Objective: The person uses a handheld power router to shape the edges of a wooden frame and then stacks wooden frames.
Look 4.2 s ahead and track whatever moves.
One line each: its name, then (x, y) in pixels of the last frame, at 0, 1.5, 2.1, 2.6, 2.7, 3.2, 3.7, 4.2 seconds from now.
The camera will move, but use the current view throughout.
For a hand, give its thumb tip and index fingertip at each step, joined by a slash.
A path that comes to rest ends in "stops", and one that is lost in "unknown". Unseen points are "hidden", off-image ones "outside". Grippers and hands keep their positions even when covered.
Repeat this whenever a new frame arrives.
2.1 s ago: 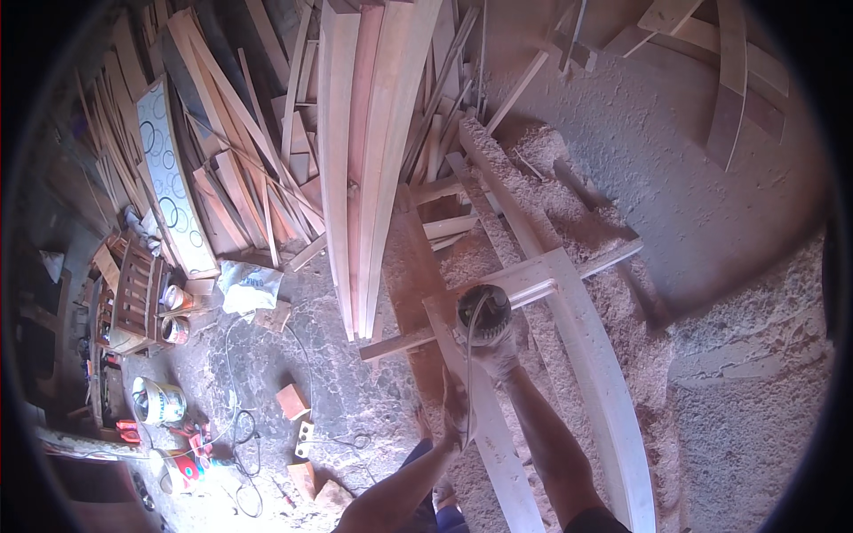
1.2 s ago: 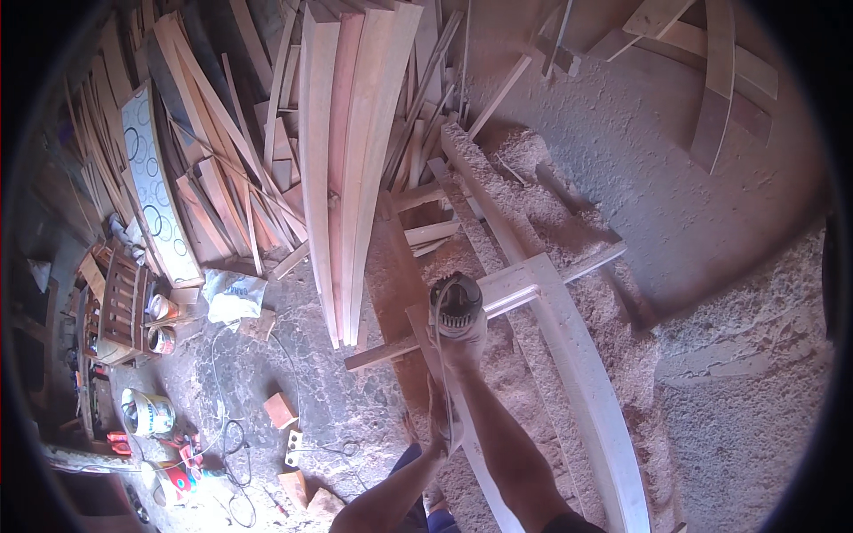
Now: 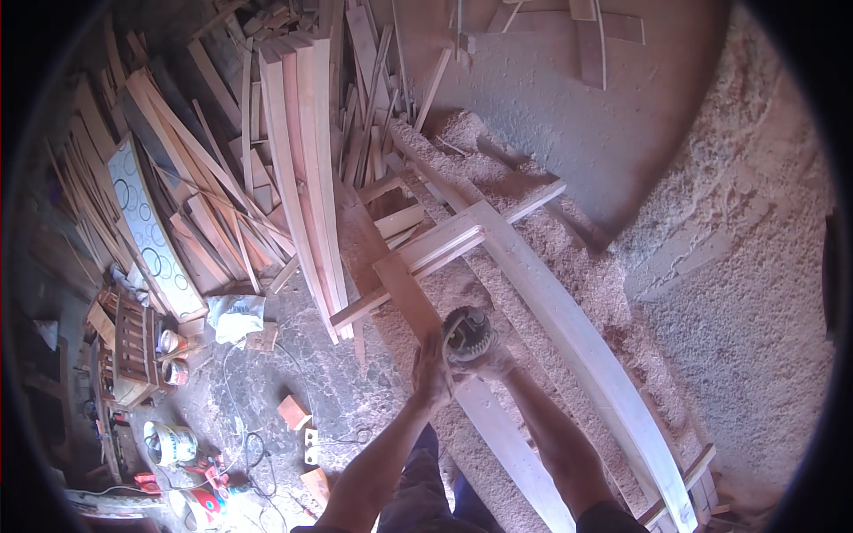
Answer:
handheld power router: (468, 337) (548, 476) (534, 470) (510, 439) (508, 433) (491, 401) (465, 374) (441, 325)
left hand: (471, 379)/(445, 329) (543, 492)/(530, 459) (473, 423)/(472, 415) (484, 427)/(474, 414) (484, 428)/(470, 413) (483, 432)/(460, 415) (486, 433)/(457, 417) (484, 415)/(443, 391)
right hand: (446, 371)/(450, 322) (532, 492)/(548, 459) (522, 490)/(537, 452) (501, 461)/(516, 420) (502, 453)/(515, 418) (482, 430)/(493, 389) (459, 403)/(470, 363) (448, 368)/(456, 324)

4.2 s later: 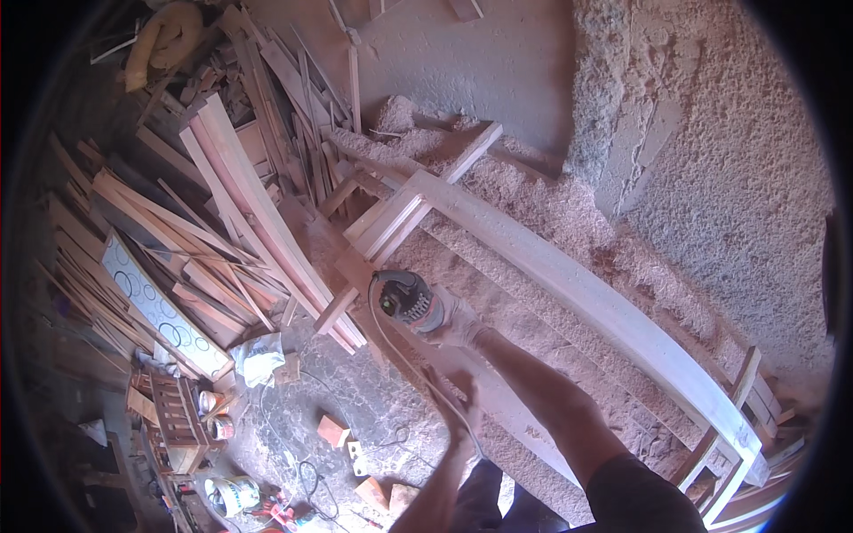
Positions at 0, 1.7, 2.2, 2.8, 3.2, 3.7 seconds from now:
handheld power router: (407, 300) (539, 354) (670, 474) (623, 437) (542, 421) (533, 420)
left hand: (479, 379)/(432, 364) (521, 446)/(511, 416) (590, 494)/(619, 462) (557, 513)/(563, 502) (544, 471)/(515, 454) (550, 448)/(516, 415)
right hand: (426, 340)/(423, 295) (533, 390)/(544, 343) (658, 485)/(691, 452) (590, 468)/(609, 419) (524, 454)/(532, 407) (526, 462)/(522, 411)

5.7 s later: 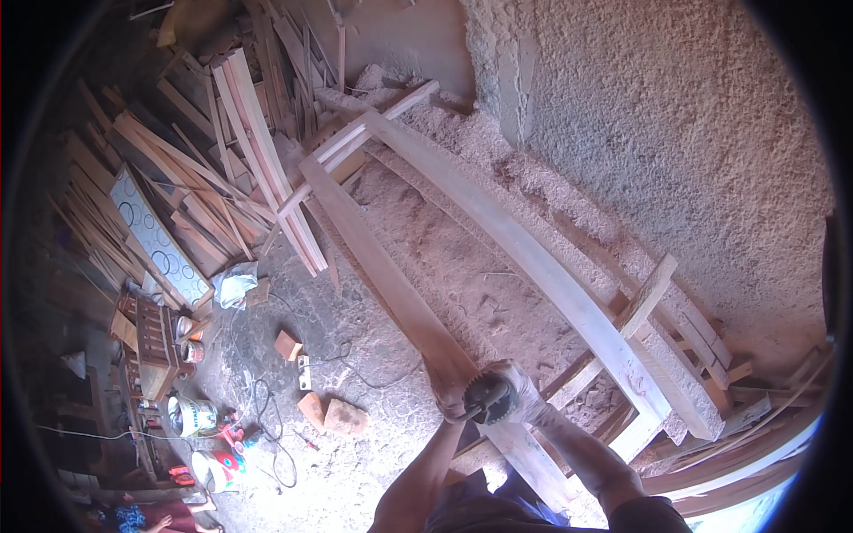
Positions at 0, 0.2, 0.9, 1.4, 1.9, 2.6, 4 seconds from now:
handheld power router: (489, 397) (472, 386) (443, 333) (417, 300) (385, 256) (438, 316) (480, 378)
left hand: (473, 379)/(473, 374) (452, 378)/(450, 371) (444, 369)/(426, 354) (444, 367)/(427, 352) (448, 372)/(431, 361) (452, 336)/(427, 310) (492, 399)/(478, 370)
right hand: (480, 420)/(484, 373) (461, 410)/(462, 360) (436, 361)/(437, 313) (419, 328)/(421, 285) (388, 291)/(394, 251) (425, 342)/(425, 293) (477, 412)/(471, 354)

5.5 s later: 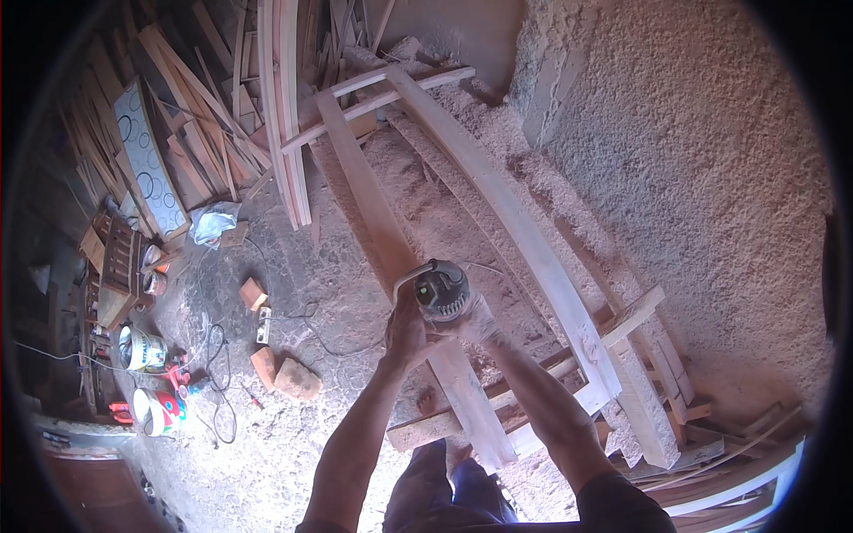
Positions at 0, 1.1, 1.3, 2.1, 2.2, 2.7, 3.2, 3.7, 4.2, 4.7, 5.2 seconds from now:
handheld power router: (441, 293) (487, 403) (492, 417) (501, 427) (507, 427) (489, 425) (474, 390) (458, 351) (441, 316) (424, 274) (478, 383)
left hand: (450, 313)/(436, 280) (488, 422)/(482, 397) (492, 429)/(484, 410) (480, 439)/(472, 415) (474, 426)/(465, 400) (453, 384)/(439, 365) (443, 385)/(426, 366) (441, 382)/(424, 364) (437, 389)/(422, 367) (444, 361)/(414, 331) (481, 403)/(456, 362)
right hand: (427, 324)/(433, 275) (477, 430)/(484, 381) (483, 444)/(488, 396) (486, 459)/(492, 408) (491, 457)/(498, 405) (476, 445)/(482, 406) (461, 412)/(468, 369) (449, 380)/(453, 334) (431, 346)/(438, 306) (418, 313)/(422, 274) (457, 398)/(467, 361)

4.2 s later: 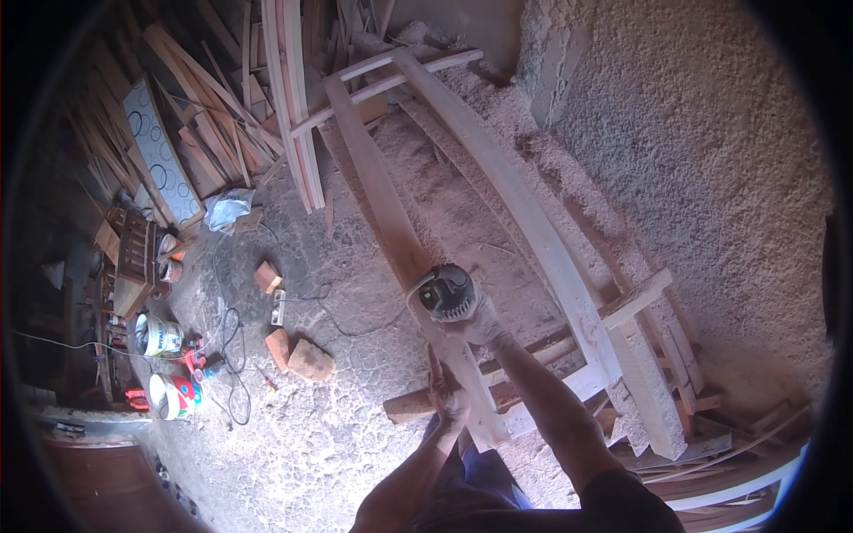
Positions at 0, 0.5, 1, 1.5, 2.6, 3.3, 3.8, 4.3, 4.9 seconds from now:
handheld power router: (446, 294) (430, 253) (482, 362) (410, 206) (469, 303) (391, 394) (303, 401) (313, 426) (312, 420)
long rectangular wooden frame: (461, 229) (461, 229) (461, 229) (461, 229) (461, 229) (471, 242) (495, 266) (524, 154) outside
left hand: (442, 367)/(428, 345) (449, 340)/(419, 309) (485, 382)/(461, 341) (421, 245)/(407, 211) (374, 275)/(384, 272) (464, 126)/(463, 147) (478, 104)/(481, 115) outside unknown
right hand: (436, 324)/(444, 284) (424, 291)/(428, 253) (462, 377)/(471, 340) (397, 239)/(406, 201) (439, 360)/(470, 300) (325, 397)/(386, 395) (262, 390)/(284, 396) (277, 415)/(293, 417) (277, 415)/(289, 417)

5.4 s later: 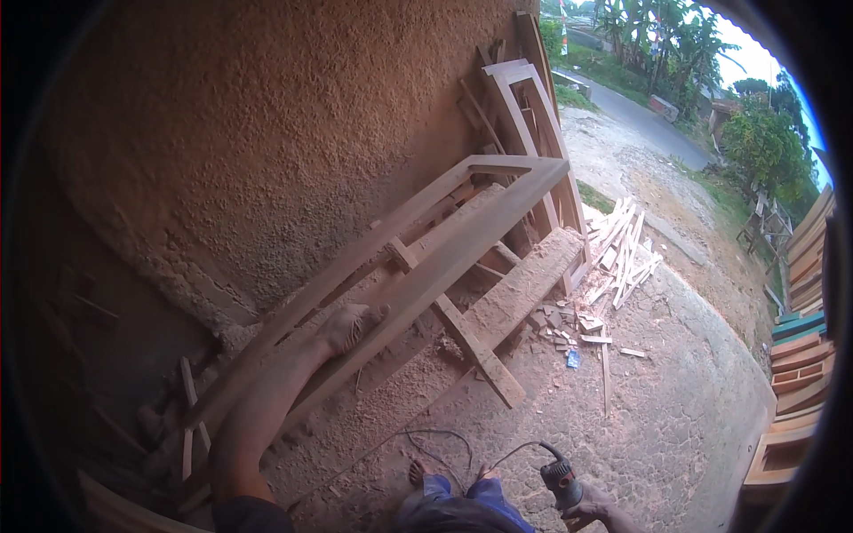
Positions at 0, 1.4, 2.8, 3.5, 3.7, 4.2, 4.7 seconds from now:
handheld power router: (562, 485) (525, 416) (473, 416) (313, 452) (300, 450) (302, 456) (220, 438)
long rectangular wooden frame: (367, 300) (333, 399) (299, 404) (299, 404) (299, 404) (305, 405) (280, 418)
narrow wooden support batten: (192, 406) (192, 406) (192, 406) (214, 454) stops
left hand: (387, 308)/(378, 329) (388, 429)/(368, 439) (258, 494)/(238, 501) (273, 508)/(258, 511) (239, 488)/(220, 495) (238, 477)/(225, 481) (212, 474)/(203, 464)
right hand: (560, 516)/(559, 504) (532, 425)/(530, 423) (475, 423)/(473, 409) (311, 466)/(297, 440) (300, 465)/(284, 444) (300, 468)/(284, 448) (224, 457)/(207, 426)

